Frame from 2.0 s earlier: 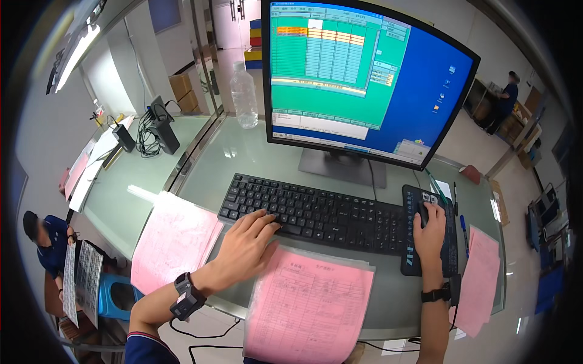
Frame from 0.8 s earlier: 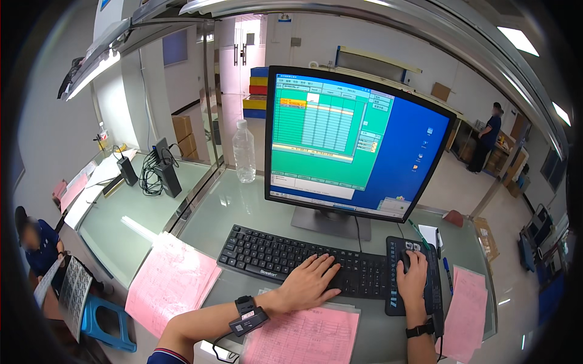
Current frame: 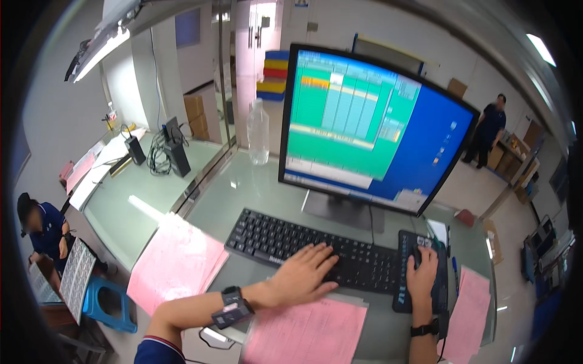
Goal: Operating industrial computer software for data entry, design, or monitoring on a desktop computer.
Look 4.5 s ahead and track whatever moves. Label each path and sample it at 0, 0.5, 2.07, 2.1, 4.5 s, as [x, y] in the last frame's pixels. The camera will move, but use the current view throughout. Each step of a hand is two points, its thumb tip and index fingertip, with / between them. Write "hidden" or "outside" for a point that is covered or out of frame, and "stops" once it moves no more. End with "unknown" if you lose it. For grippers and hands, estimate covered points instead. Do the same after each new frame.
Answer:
left hand: [334, 285]/[334, 255] [343, 281]/[343, 249] [348, 296]/[352, 272] [347, 296]/[351, 272] unknown

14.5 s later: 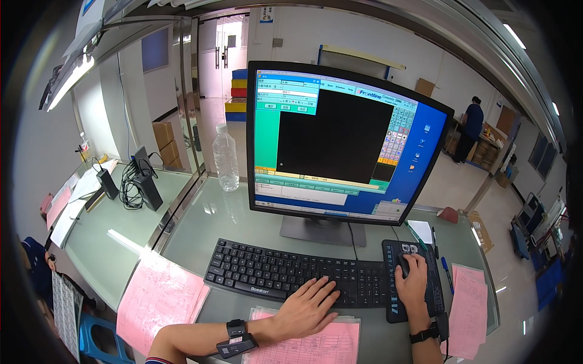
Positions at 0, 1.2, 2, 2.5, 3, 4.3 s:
pink form in plastic sleeve: [304, 349] [304, 349] [298, 359] outside [295, 344] [295, 344]
right hand: [399, 269]/[406, 257] [409, 281]/[419, 268] outside outside outside outside

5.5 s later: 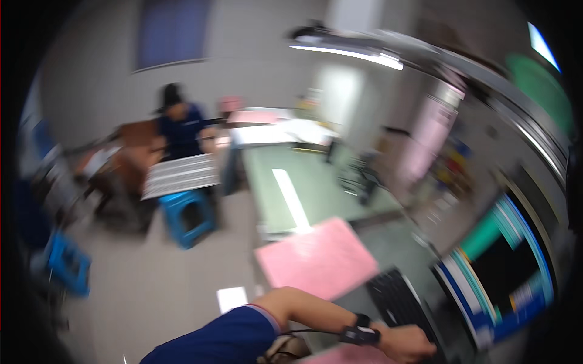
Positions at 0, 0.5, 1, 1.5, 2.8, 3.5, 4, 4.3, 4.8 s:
left hand: [416, 361]/[419, 354] outside unknown

